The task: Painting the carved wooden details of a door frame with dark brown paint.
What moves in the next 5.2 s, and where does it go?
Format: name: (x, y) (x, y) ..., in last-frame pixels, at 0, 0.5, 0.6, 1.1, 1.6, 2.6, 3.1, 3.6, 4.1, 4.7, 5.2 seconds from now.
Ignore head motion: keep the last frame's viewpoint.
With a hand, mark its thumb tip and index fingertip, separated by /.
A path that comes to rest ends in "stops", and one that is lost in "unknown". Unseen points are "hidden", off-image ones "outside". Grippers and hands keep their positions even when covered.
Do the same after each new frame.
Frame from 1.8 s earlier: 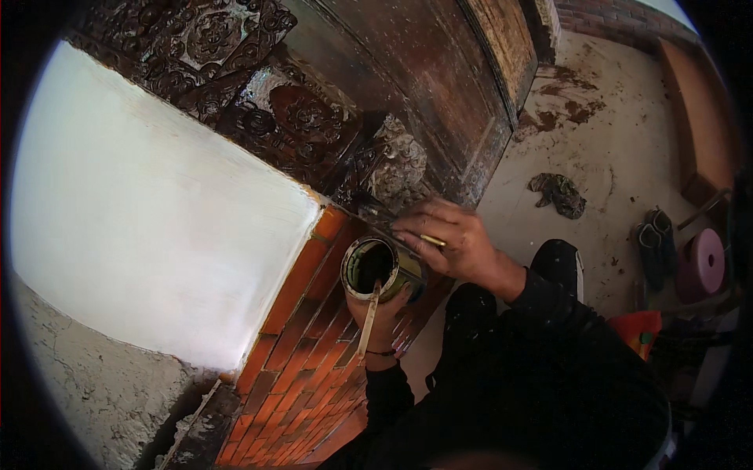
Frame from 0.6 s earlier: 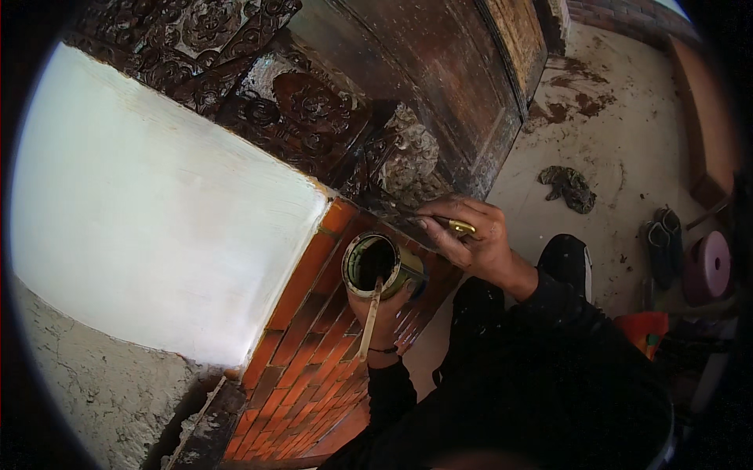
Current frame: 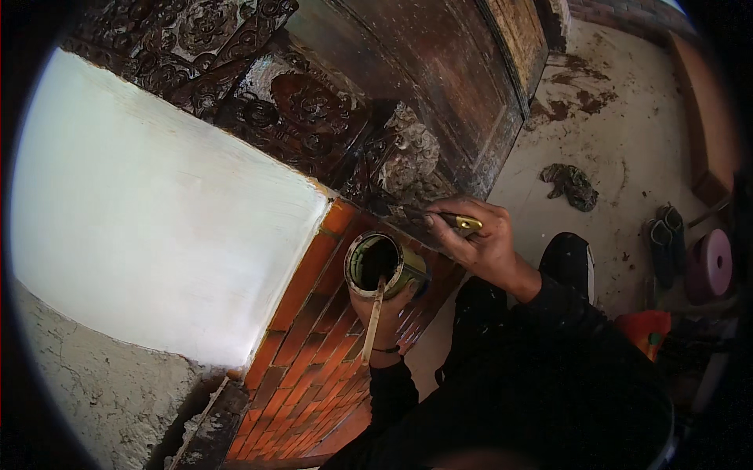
open paint can with a wooden stick: (381, 266) (385, 263) (386, 263) (386, 263) (393, 267) (397, 265) (439, 254) (465, 258) (444, 242) (415, 229) (408, 266)
paintbrush with yellow-tipped dark handle: (428, 216) (403, 226) (408, 227) (418, 206) (400, 239) (432, 148) (489, 174) (479, 252) (489, 213) (448, 160) (443, 197)
left hand: (409, 285)/(370, 257) (413, 282)/(373, 255) (415, 281)/(374, 253) (414, 281)/(375, 254) (429, 283)/(382, 251) (433, 283)/(382, 248) (469, 281)/(417, 234) (492, 282)/(442, 235) (478, 265)/(424, 227) (453, 245)/(402, 216) (438, 281)/(393, 252)
right hand: (432, 222)/(430, 208) (422, 238)/(410, 225) (426, 243)/(410, 230) (429, 226)/(415, 217) (402, 242)/(399, 233) (436, 151)/(429, 143) (500, 166)/(498, 155) (477, 257)/(474, 245) (504, 202)/(501, 197) (472, 160)/(467, 154) (460, 203)/(454, 197)

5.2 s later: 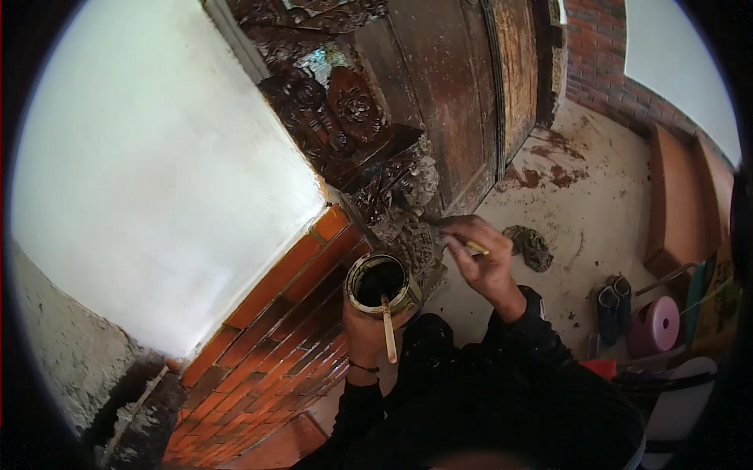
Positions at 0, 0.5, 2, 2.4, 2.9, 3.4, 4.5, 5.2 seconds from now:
open paint can with a wooden stick: (381, 286) (380, 288) (380, 289) (381, 290) (379, 289) (380, 288) (381, 282) (428, 293)
paintbrush with yellow-tipped dark handle: (438, 226) (435, 235) (437, 232) (432, 248) (443, 232) (437, 230) (454, 205) (461, 206)
left hand: (409, 305)/(368, 270) (409, 311)/(370, 273) (406, 313)/(371, 276) (407, 312)/(371, 275) (404, 310)/(371, 279) (403, 309)/(367, 271) (406, 308)/(371, 270) (444, 319)/(410, 276)
right hand: (452, 234)/(448, 227) (434, 240)/(433, 231) (444, 250)/(442, 239) (439, 258)/(437, 252) (446, 245)/(446, 236) (442, 242)/(441, 233) (463, 219)/(461, 209) (465, 226)/(463, 220)

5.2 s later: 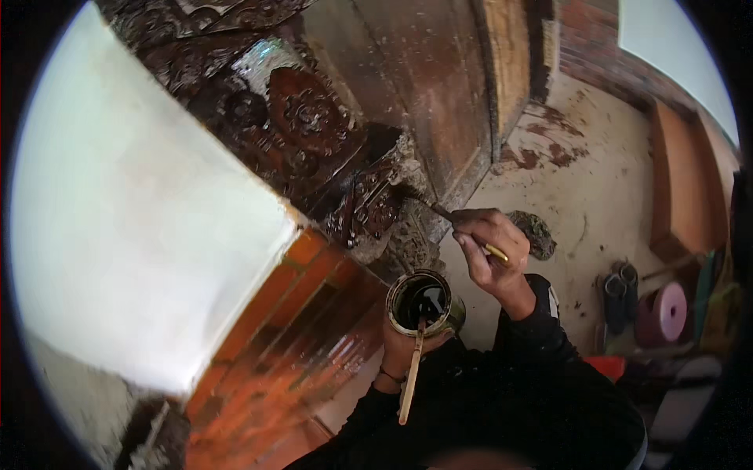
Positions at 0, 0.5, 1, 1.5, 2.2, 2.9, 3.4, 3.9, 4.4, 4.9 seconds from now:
open paint can with a wooden stick: (422, 304) (395, 326) (383, 295) (417, 256) (441, 228) (452, 236) (430, 245) (436, 246) stops
paintbrush with yellow-tipped dark handle: (451, 219) (432, 231) (456, 184) (453, 166) (491, 158) (493, 191) (473, 160) (458, 176) (464, 168) (468, 165)
left hand: (440, 331)/(402, 286) (431, 334)/(388, 322) (425, 303)/(362, 286) (458, 283)/(392, 237) (474, 252)/(418, 216) (484, 254)/(427, 223) (472, 262)/(415, 232) (474, 263)/(418, 234) (478, 260)/(425, 232) (474, 266)/(418, 231)
right hand: (457, 241)/(454, 236) (437, 239)/(430, 231) (450, 189)/(446, 178) (464, 183)/(461, 173) (499, 159)/(495, 153) (498, 189)/(494, 182) (505, 165)/(498, 158) (476, 190)/(475, 179) (476, 182)/(476, 171) (480, 177)/(480, 166)

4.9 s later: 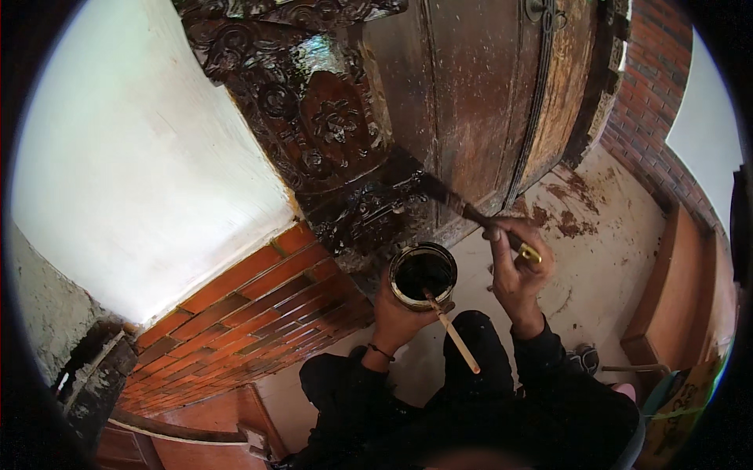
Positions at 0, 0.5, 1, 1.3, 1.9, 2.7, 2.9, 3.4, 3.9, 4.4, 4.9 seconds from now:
open paint can with a wooden stick: (422, 276) (415, 279) (414, 279) (414, 278) (411, 279) (412, 278) (414, 277) (411, 278) (409, 278) (413, 280) (406, 282)
paintbrush with yellow-tipped dark handle: (476, 216) (459, 232) (470, 221) (455, 236) (452, 240) (446, 248) (447, 235) (445, 240) (466, 235) (455, 239) (471, 227)
left hand: (448, 306)/(409, 255) (441, 306)/(403, 259) (439, 308)/(402, 260) (441, 306)/(404, 257) (440, 308)/(401, 260) (442, 306)/(404, 256) (441, 307)/(404, 256) (439, 306)/(401, 258) (439, 305)/(398, 258) (439, 308)/(403, 258) (431, 309)/(394, 264)
right hand: (483, 231)/(488, 222) (469, 236)/(474, 227) (480, 221)/(484, 214) (459, 243)/(463, 233) (446, 258)/(449, 244) (446, 253)/(450, 241) (449, 251)/(451, 241) (443, 255)/(446, 243) (461, 241)/(468, 230) (457, 252)/(459, 244) (476, 237)/(476, 230)

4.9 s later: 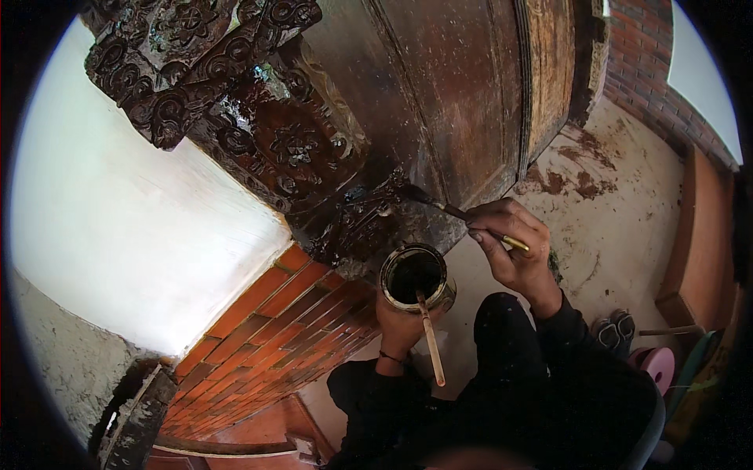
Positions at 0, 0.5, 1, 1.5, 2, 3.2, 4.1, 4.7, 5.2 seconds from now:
open paint can with a wooden stick: (416, 278) (418, 279) (413, 311) (413, 318) (405, 314) (397, 308) (417, 308) (421, 311) (403, 288)
paintbrush with yellow-tipped dark handle: (465, 217) (453, 229) (465, 200) (448, 221) (443, 241) (421, 240) (445, 290) (449, 306) (450, 269)
left hand: (445, 302)/(402, 262) (446, 301)/(400, 260) (439, 325)/(393, 294) (442, 329)/(392, 301) (434, 329)/(385, 296) (428, 333)/(386, 291) (441, 333)/(400, 290) (448, 333)/(406, 294) (434, 307)/(390, 273)
right hand: (472, 227)/(470, 221) (463, 231)/(458, 225) (474, 212)/(470, 205) (452, 225)/(448, 216) (444, 249)/(440, 242) (434, 249)/(430, 241) (454, 286)/(457, 276) (442, 308)/(443, 294) (471, 265)/(466, 260)

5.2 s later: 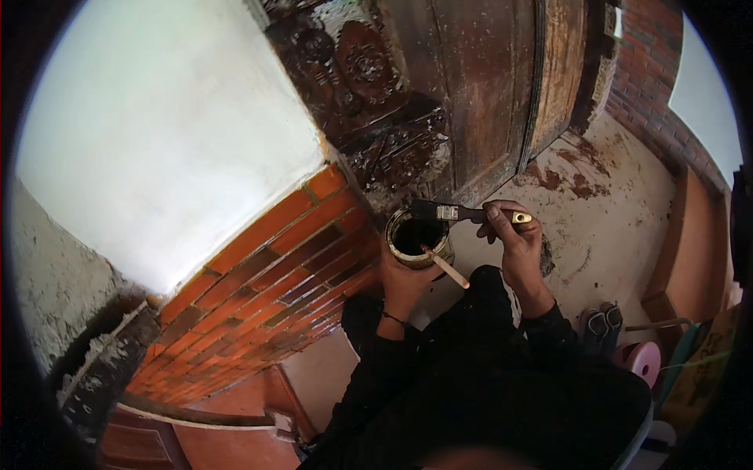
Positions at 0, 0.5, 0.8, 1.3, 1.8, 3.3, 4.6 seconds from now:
open paint can with a wooden stick: (419, 237) (431, 219) (428, 231) (429, 233) (425, 235) (413, 248) (417, 248)
paintbrush with yellow-tipped dark handle: (471, 214) (469, 189) (481, 175) (475, 182) (483, 175) (470, 195) (469, 194)
left hand: (447, 259)/(408, 222) (454, 239)/(422, 207) (449, 250)/(414, 216) (453, 255)/(420, 219) (450, 258)/(413, 217) (437, 267)/(400, 230) (439, 269)/(405, 230)
right hand: (492, 210)/(486, 207) (477, 194)/(477, 183) (484, 185)/(486, 175) (481, 195)/(482, 185) (487, 184)/(489, 173) (477, 202)/(477, 195) (468, 205)/(472, 195)

